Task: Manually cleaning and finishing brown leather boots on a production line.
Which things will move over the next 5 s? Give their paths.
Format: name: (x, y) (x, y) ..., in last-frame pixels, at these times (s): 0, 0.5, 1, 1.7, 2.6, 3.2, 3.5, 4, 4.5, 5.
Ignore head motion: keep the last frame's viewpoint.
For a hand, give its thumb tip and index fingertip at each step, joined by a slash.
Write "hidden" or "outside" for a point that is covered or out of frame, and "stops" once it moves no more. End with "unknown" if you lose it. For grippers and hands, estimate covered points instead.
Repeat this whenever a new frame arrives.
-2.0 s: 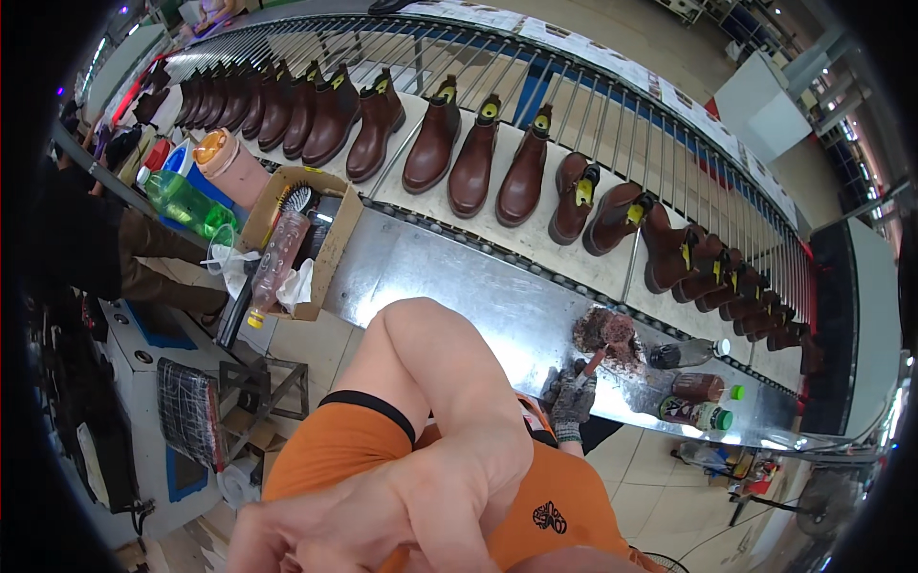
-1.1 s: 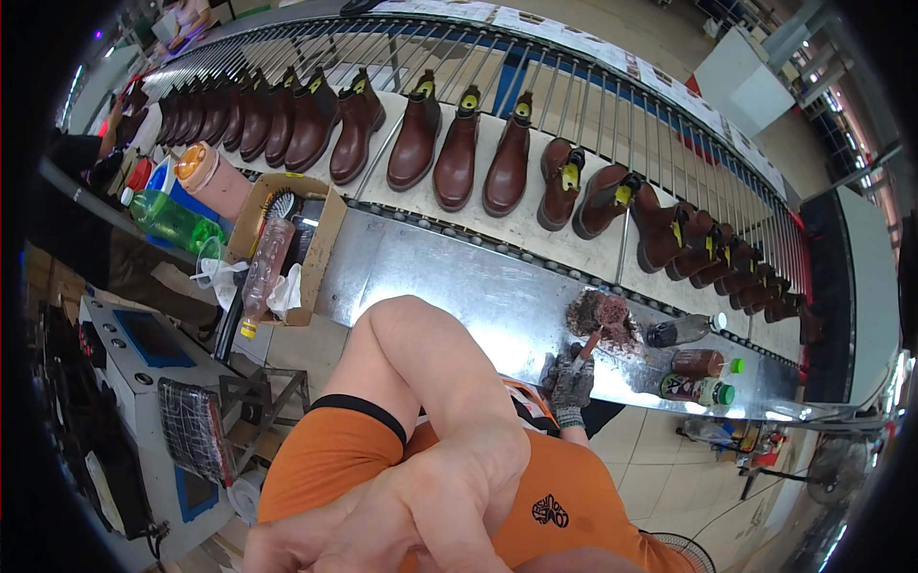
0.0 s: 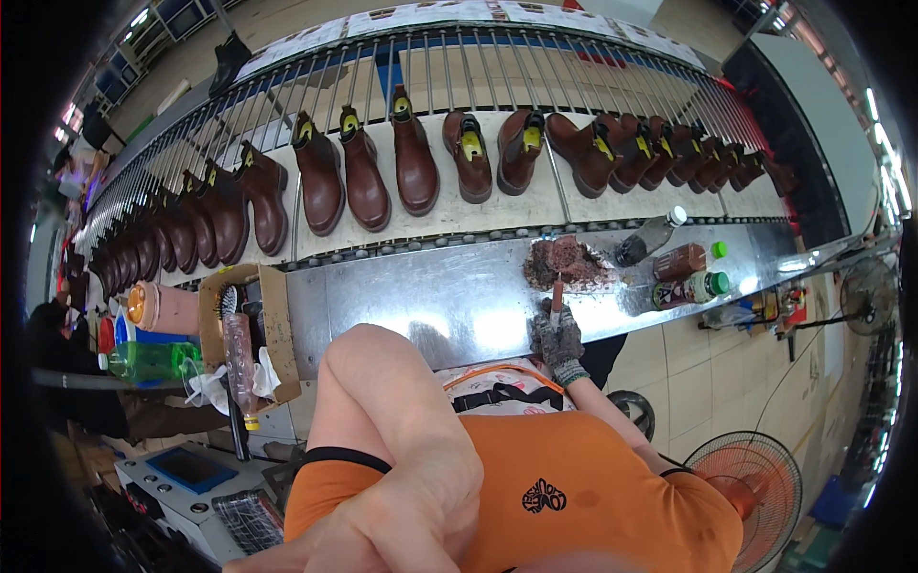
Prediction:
brown leather ankle boot: (415, 158) (415, 158) (415, 158) (415, 158) (409, 202) (437, 299) (437, 299) (435, 300) (438, 306) (443, 314)
syringe with brown filler: (556, 301) (558, 304) (558, 306) (551, 315) (543, 303) (559, 302) (563, 304) (566, 308) (570, 296) (531, 305)
left hand: outside outside (357, 183)/(389, 131) (420, 163)/(408, 159) (421, 205)/(409, 191) (389, 293)/(384, 258) (406, 230)/(403, 214) (436, 188)/(454, 236) (395, 289)/(421, 315) (408, 304)/(428, 323)
right hand: (539, 317)/(546, 305) (539, 319)/(544, 308) (540, 323)/(545, 311) (533, 326)/(539, 317) (534, 320)/(537, 316) (541, 322)/(545, 312) (547, 325)/(553, 310) (561, 325)/(576, 299) (575, 320)/(577, 305) (560, 355)/(539, 318)

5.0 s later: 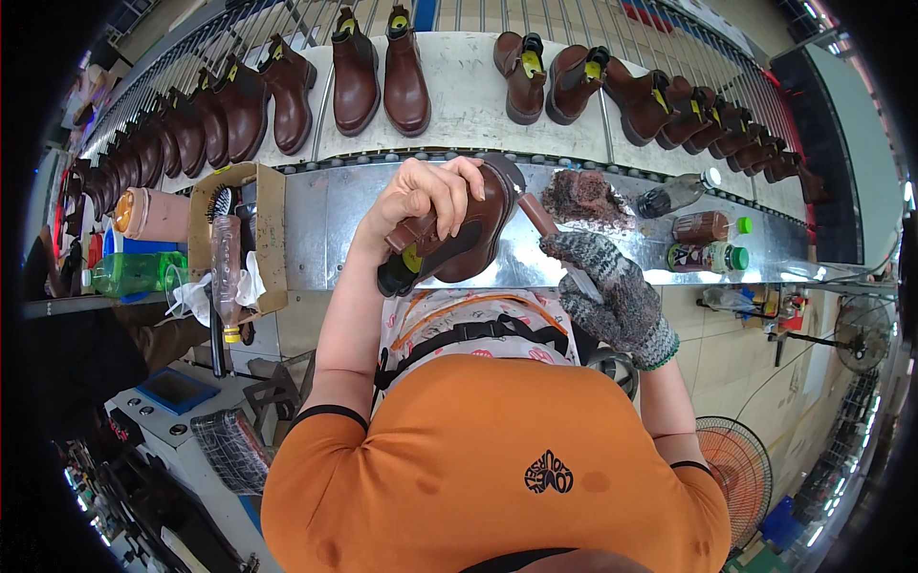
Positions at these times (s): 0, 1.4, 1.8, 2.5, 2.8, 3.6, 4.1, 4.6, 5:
brown leather ankle boot: (452, 229) (411, 198) (396, 189) (397, 187) (406, 185) (427, 204) (437, 223) (451, 222) (456, 211)
syringe with brown filler: (549, 232) (492, 219) (485, 231) (498, 244) (504, 248) (529, 222) (504, 225) (524, 263) (542, 275)
left hand: (423, 206)/(438, 234) (323, 137)/(369, 180) (305, 122)/(342, 149) (301, 117)/(340, 133) (324, 120)/(356, 122) (396, 196)/(359, 191) (416, 263)/(397, 246) (452, 278)/(432, 252) (462, 251)/(445, 234)
right hand: (571, 291)/(556, 247) (532, 248)/(500, 228) (507, 243)/(486, 236) (511, 264)/(500, 245) (559, 229)/(509, 240) (543, 246)/(530, 219) (515, 242)/(502, 225) (544, 275)/(528, 265) (557, 302)/(546, 285)

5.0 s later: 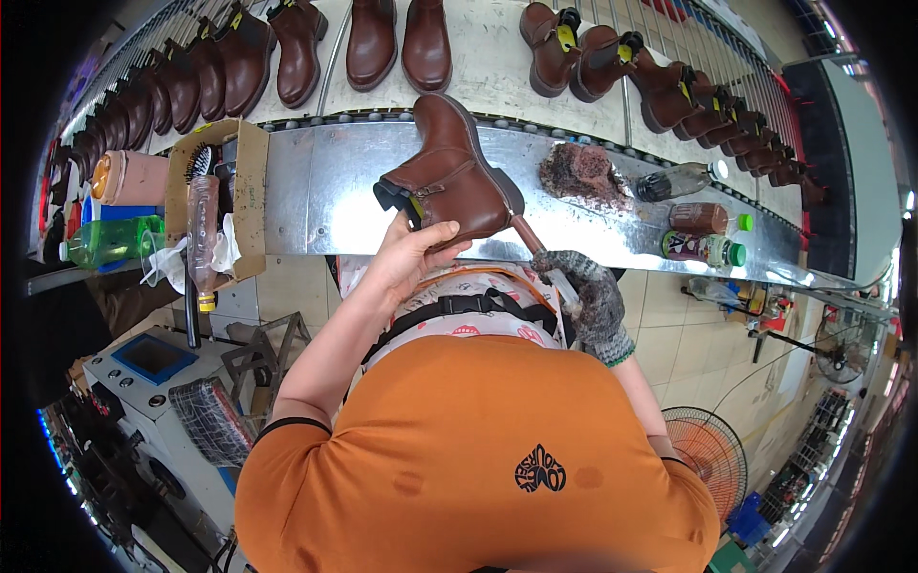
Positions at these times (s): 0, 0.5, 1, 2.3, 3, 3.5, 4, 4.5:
brown leather ankle boot: (450, 179) (449, 167) (442, 158) (505, 40) (514, 36) (522, 36) stops
syringe with brown filler: (539, 254) (540, 253) (582, 225) (567, 227) stops
left hand: (456, 223)/(437, 202) (442, 200)/(445, 192) (426, 190)/(439, 182) (522, 128)/(529, 120) (496, 109)/(514, 94) (502, 131)/(497, 112) (466, 53)/(421, 26) (446, 79)/(417, 37)
right hand: (553, 284)/(543, 265) (550, 292)/(542, 270) (570, 266)/(577, 246) (546, 233)/(556, 220) stops

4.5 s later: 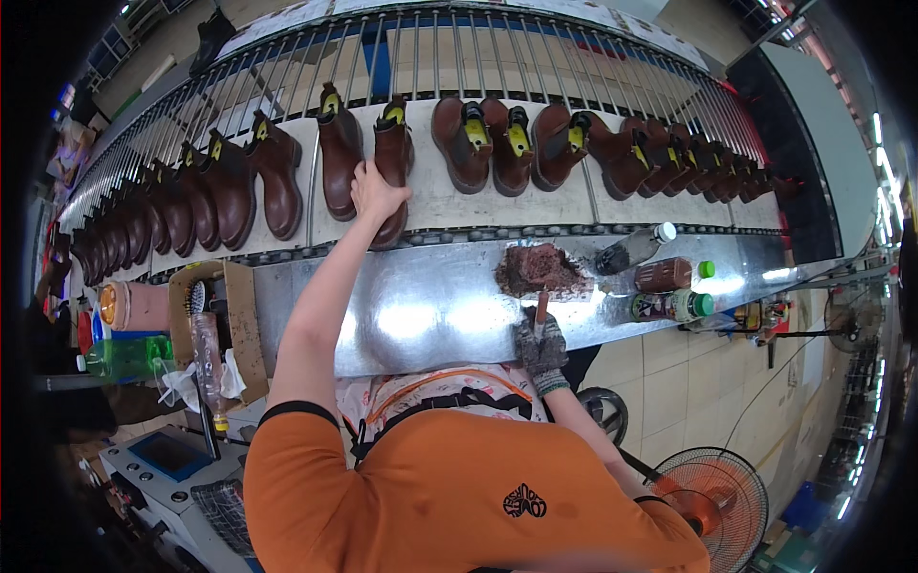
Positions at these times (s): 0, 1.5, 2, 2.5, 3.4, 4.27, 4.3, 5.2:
brown leather ankle boot: (390, 172) (377, 327) (384, 334) (382, 332) (369, 323) (345, 302) (345, 302) (365, 282)
syringe with brown filler: (541, 312) (534, 313) (482, 321) (466, 321) (443, 321) (419, 334) (419, 334) (464, 343)
left hand: (405, 194)/(372, 156) (310, 287)/(348, 322) (340, 318)/(366, 335) (339, 319)/(368, 334) (309, 290)/(344, 316) (262, 257)/(295, 284) (261, 257)/(294, 284) (272, 221)/(313, 229)
right hand: (520, 327)/(530, 311) (532, 329)/(547, 303) (502, 361)/(483, 324) (493, 361)/(465, 333) (472, 358)/(452, 331) (440, 349)/(423, 336) (441, 348)/(423, 337) (494, 338)/(468, 341)

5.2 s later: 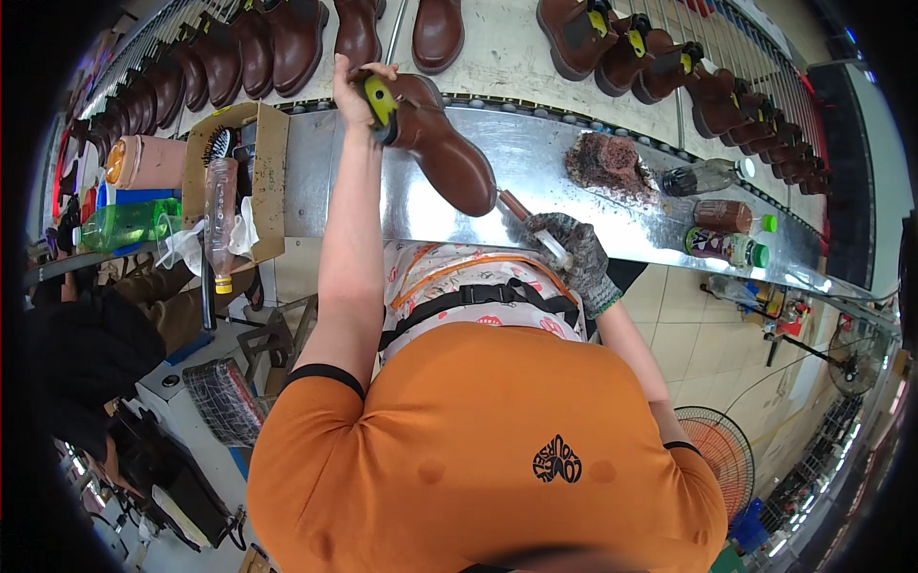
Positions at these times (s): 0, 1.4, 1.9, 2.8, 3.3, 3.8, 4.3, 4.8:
brown leather ankle boot: (427, 140) (480, 186) (506, 188) (523, 170) (522, 91) (532, 32) stops
syringe with brown filler: (531, 223) (554, 209) (575, 254) (595, 265) (618, 207) (594, 211) stops
left hand: (332, 60)/(380, 74) (458, 223)/(428, 191) (501, 222)/(487, 203) (502, 178)/(506, 181) (503, 96)/(503, 98) (546, 29)/(514, 19) (558, 107)/(549, 101) (576, 106)/(561, 95)
right hand: (566, 224)/(534, 223) (565, 227)/(553, 209) (584, 284)/(577, 264) (603, 299)/(597, 277) (601, 236)/(619, 206) (589, 219)/(581, 206) (592, 219)/(580, 209) (576, 221)/(578, 210)

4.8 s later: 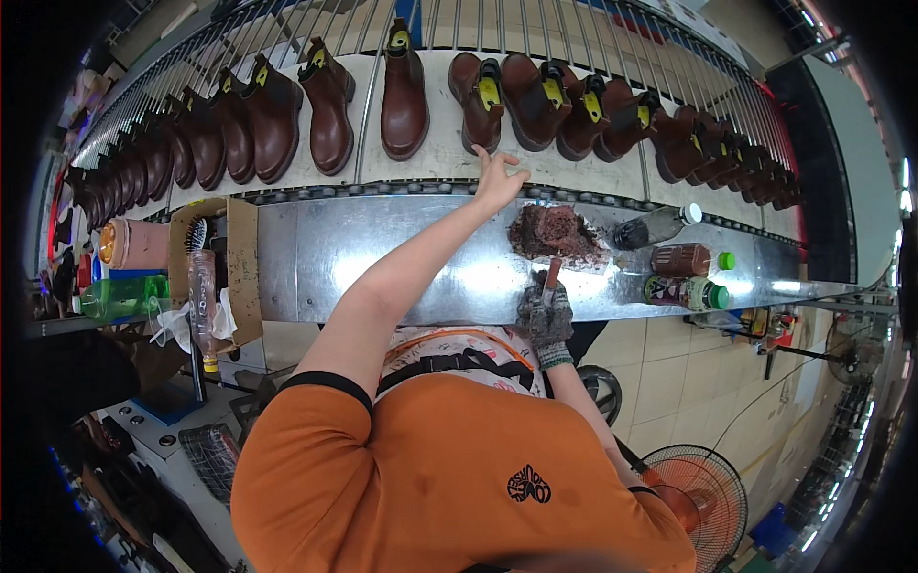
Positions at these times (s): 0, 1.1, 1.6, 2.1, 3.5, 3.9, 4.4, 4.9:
brown leather ankle boot: (403, 97) (407, 98) (398, 203) (397, 253) (408, 266) (408, 267) (396, 262) (362, 231)
syringe with brown filler: (552, 279) (549, 284) (551, 272) (540, 275) (493, 274) (491, 274) (477, 272) (437, 269)
left hand: (527, 173)/(513, 162) (425, 97)/(390, 94) (411, 209)/(384, 190) (355, 169)/(378, 150) (359, 273)/(382, 285) (358, 280)/(381, 285) (332, 258)/(363, 272) (276, 182)/(310, 214)
right hand: (533, 290)/(536, 277) (531, 295)/(536, 281) (531, 286)/(541, 275) (528, 292)/(546, 268) (523, 330)/(502, 296) (520, 329)/(498, 294) (516, 327)/(491, 293) (467, 296)/(447, 282)

